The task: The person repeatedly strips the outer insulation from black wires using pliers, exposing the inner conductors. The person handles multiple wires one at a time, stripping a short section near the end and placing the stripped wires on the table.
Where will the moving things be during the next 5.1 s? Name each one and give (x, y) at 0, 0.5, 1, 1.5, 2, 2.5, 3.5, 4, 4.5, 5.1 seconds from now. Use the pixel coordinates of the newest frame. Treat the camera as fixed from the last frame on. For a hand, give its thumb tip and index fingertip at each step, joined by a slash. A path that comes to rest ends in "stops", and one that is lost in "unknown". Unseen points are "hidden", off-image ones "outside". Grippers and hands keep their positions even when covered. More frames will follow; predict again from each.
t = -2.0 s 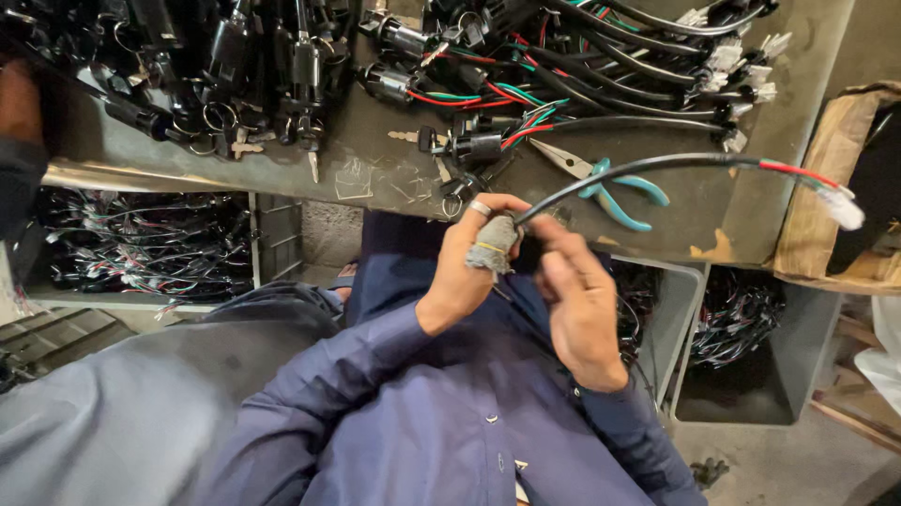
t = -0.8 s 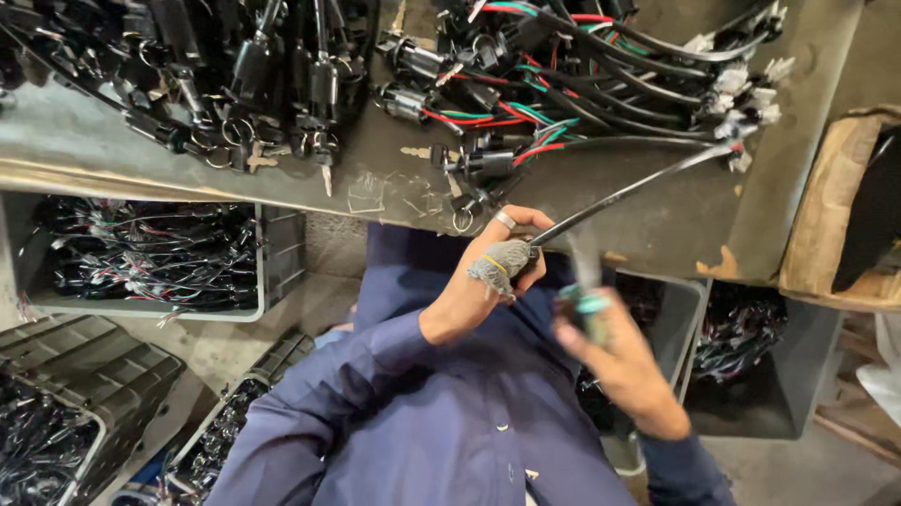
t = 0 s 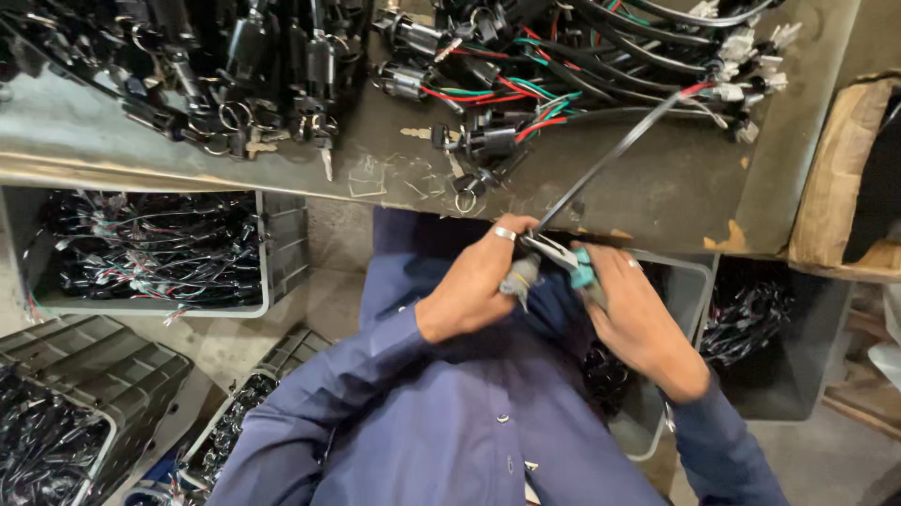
teal-handled needle-nose pliers: (579, 268) (559, 268) (554, 281) (545, 274) (606, 174) (657, 135) stops
ignition switch with black cable: (598, 115) (598, 115) (598, 115) (598, 115) (603, 107) (666, 220) (679, 221) (674, 235) (655, 242) (661, 207)
left hand: (528, 263)/(536, 223) (524, 262)/(517, 243) (486, 257)/(490, 223) (501, 278)/(507, 239) (475, 155)/(514, 90) (571, 277)/(573, 255) (553, 275)/(569, 255) (555, 257)/(574, 217) (557, 267)/(561, 225) (555, 253)/(560, 212)
right hand: (585, 294)/(580, 243) (571, 291)/(557, 252) (553, 291)/(558, 266) (535, 285)/(543, 263) (626, 207)/(635, 160) outside/(890, 151) (816, 213)/(724, 209) (598, 246)/(602, 227) (567, 236)/(572, 239) (557, 263)/(553, 235)

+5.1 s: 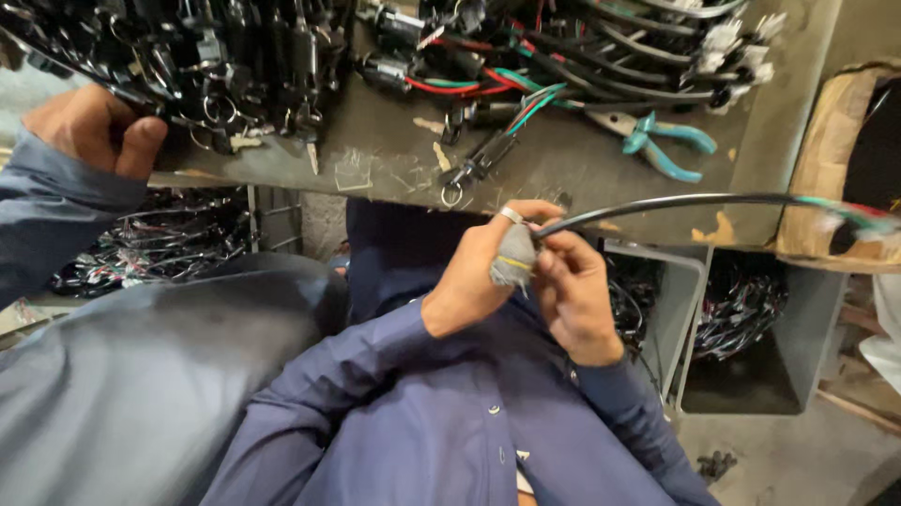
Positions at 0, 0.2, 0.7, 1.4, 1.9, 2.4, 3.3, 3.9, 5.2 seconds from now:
teal-handled needle-nose pliers: (641, 134) (641, 134) (653, 170) (568, 260) (555, 262) (552, 262) (604, 238) (609, 138) (609, 138)
ignition switch with black cable: (648, 205) (670, 258) (606, 152) (638, 246) (581, 168) (573, 165) hidden hidden hidden
ignition switch with black cable: hidden hidden hidden hidden hidden hidden hidden outside (678, 228)
left hand: (544, 251)/(549, 211) (569, 276)/(576, 230) (512, 205)/(528, 177) (521, 258)/(544, 229) (518, 258)/(509, 238) (488, 261)/(489, 220) (339, 129)/(284, 49) (496, 2)/outside (556, 293)/(555, 281)
right hand: (547, 262)/(543, 234) (563, 284)/(555, 264) (613, 179)/(673, 164) (565, 262)/(555, 234) (577, 277)/(563, 235) (559, 278)/(553, 250) (596, 232)/(604, 209) (608, 166)/(604, 146) (862, 137)/(833, 125)

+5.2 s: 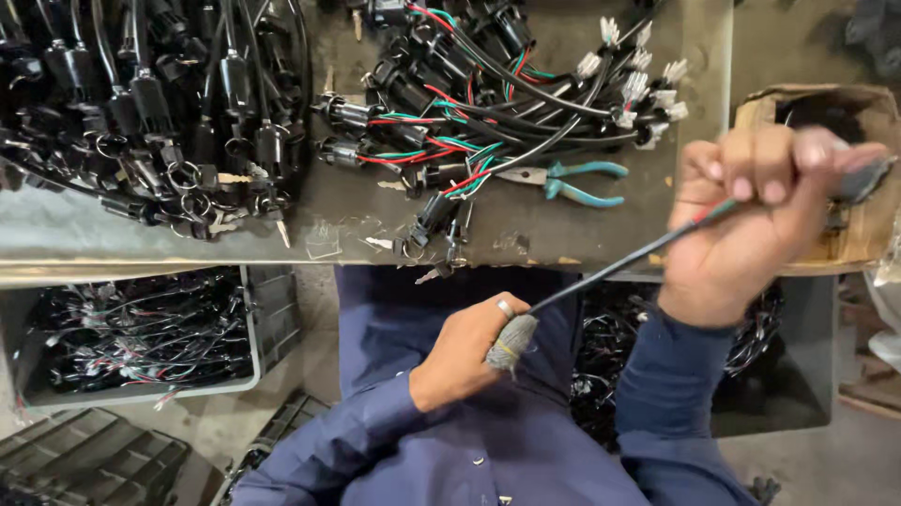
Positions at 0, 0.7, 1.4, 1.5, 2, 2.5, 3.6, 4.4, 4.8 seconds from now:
teal-handled needle-nose pliers: (555, 180) (555, 180) (555, 180) (555, 180) (555, 180) (555, 180) (540, 309) (519, 302) (502, 322)
ignition switch with black cable: (626, 260) (615, 283) (600, 282) (574, 239) (608, 227) (544, 175) (528, 231) (523, 213) (525, 220)
left hand: (528, 332)/(526, 320) (503, 308)/(507, 273) (509, 316)/(506, 276) (506, 288)/(500, 262) (518, 296)/(523, 269) (485, 266)/(483, 251) (491, 314)/(493, 273) (469, 314)/(463, 277) (455, 320)/(454, 278)
right hand: (764, 166)/(738, 158) (547, 298)/(546, 289) (540, 294)/(569, 266) (519, 318)/(523, 281) (534, 311)/(520, 287) (545, 225)/(570, 195) (572, 335)/(540, 285) (540, 321)/(530, 288) (519, 345)/(512, 310)

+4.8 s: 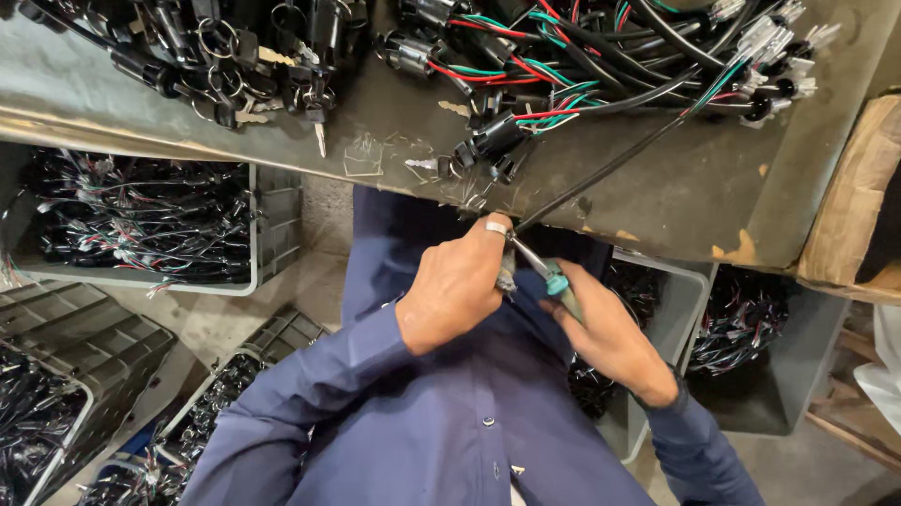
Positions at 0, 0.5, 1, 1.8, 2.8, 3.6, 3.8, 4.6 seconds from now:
teal-handled needle-nose pliers: (555, 281) (556, 282) (560, 271) (675, 151) stops
ignition switch with black cable: (598, 174) (659, 265) (610, 177) hidden hidden hidden hidden hidden
ignition switch with black cable: (605, 108) (605, 108) (605, 108) (666, 62) (611, 265) (713, 207) (710, 237) (658, 232)
left hand: (493, 269)/(503, 224) (548, 341)/(583, 284) (515, 269)/(530, 204) (577, 98)/(592, 63) (543, 250)/(564, 237) (573, 260)/(583, 231) (553, 258)/(581, 191) (557, 269)/(561, 226)
right hand: (553, 308)/(554, 271) (537, 291)/(547, 263) (554, 283)/(560, 255) (517, 212)/(513, 180) (709, 260)/(665, 266) (616, 232)/(618, 224) (604, 257)/(616, 238) (579, 256)/(579, 244)

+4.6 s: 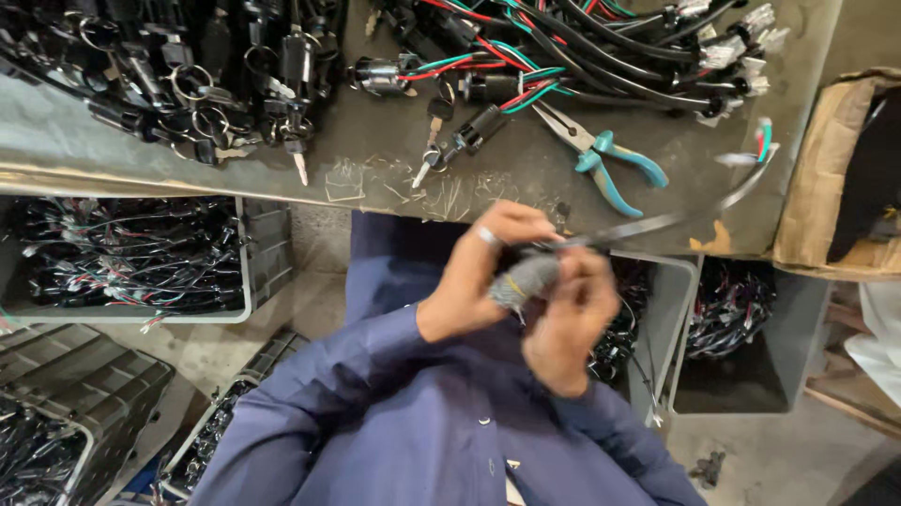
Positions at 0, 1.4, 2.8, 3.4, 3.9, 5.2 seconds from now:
teal-handled needle-nose pliers: (595, 152) (556, 301) (557, 267) (546, 291) (558, 288) (636, 132)
ignition switch with black cable: (633, 228) (592, 184) (580, 189) (583, 201) (615, 263) hidden
left hand: (540, 272)/(539, 230) (518, 243)/(536, 216) (518, 274)/(512, 247) (484, 281)/(493, 239) (537, 337)/(563, 276) (514, 282)/(512, 267)
right hand: (560, 257)/(560, 245) (533, 326)/(540, 286) (572, 289)/(560, 253) (544, 310)/(548, 276) (527, 282)/(525, 263) (628, 125)/(616, 113)

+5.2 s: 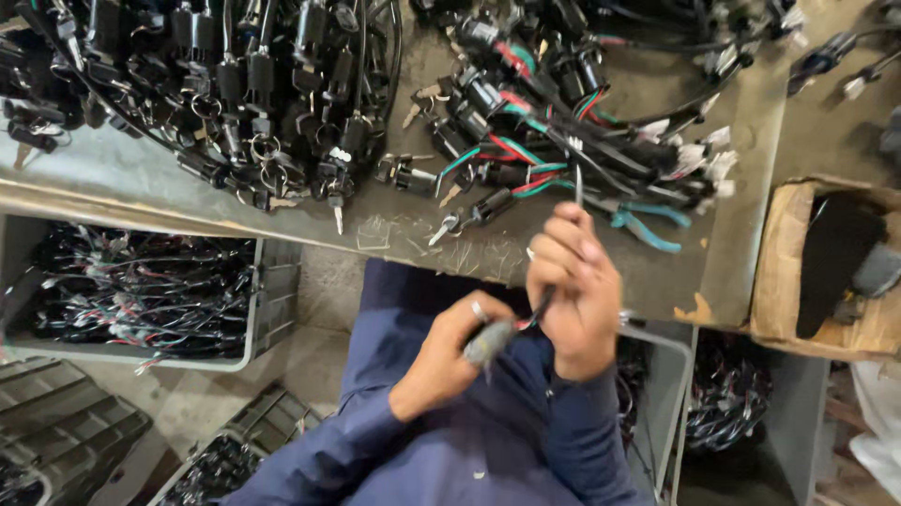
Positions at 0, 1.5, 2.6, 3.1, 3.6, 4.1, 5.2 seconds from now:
teal-handled needle-nose pliers: (626, 215) (626, 215) (626, 215) (626, 215) (626, 215) (635, 313) (561, 326)
ignition switch with black cable: (552, 288) (643, 305) (625, 302) (594, 273) (643, 271) (581, 223) (591, 267)
left hand: (514, 339)/(511, 326) (538, 336)/(551, 314) (538, 335)/(539, 289) (531, 317)/(534, 283) (524, 281)/(554, 285) (509, 275)/(515, 257) (514, 340)/(530, 298)
right hand: (612, 214)/(603, 204) (590, 320)/(570, 303) (577, 321)/(565, 321) (528, 336)/(526, 299) (565, 314)/(577, 291) (607, 333)/(630, 323) (577, 356)/(566, 310)

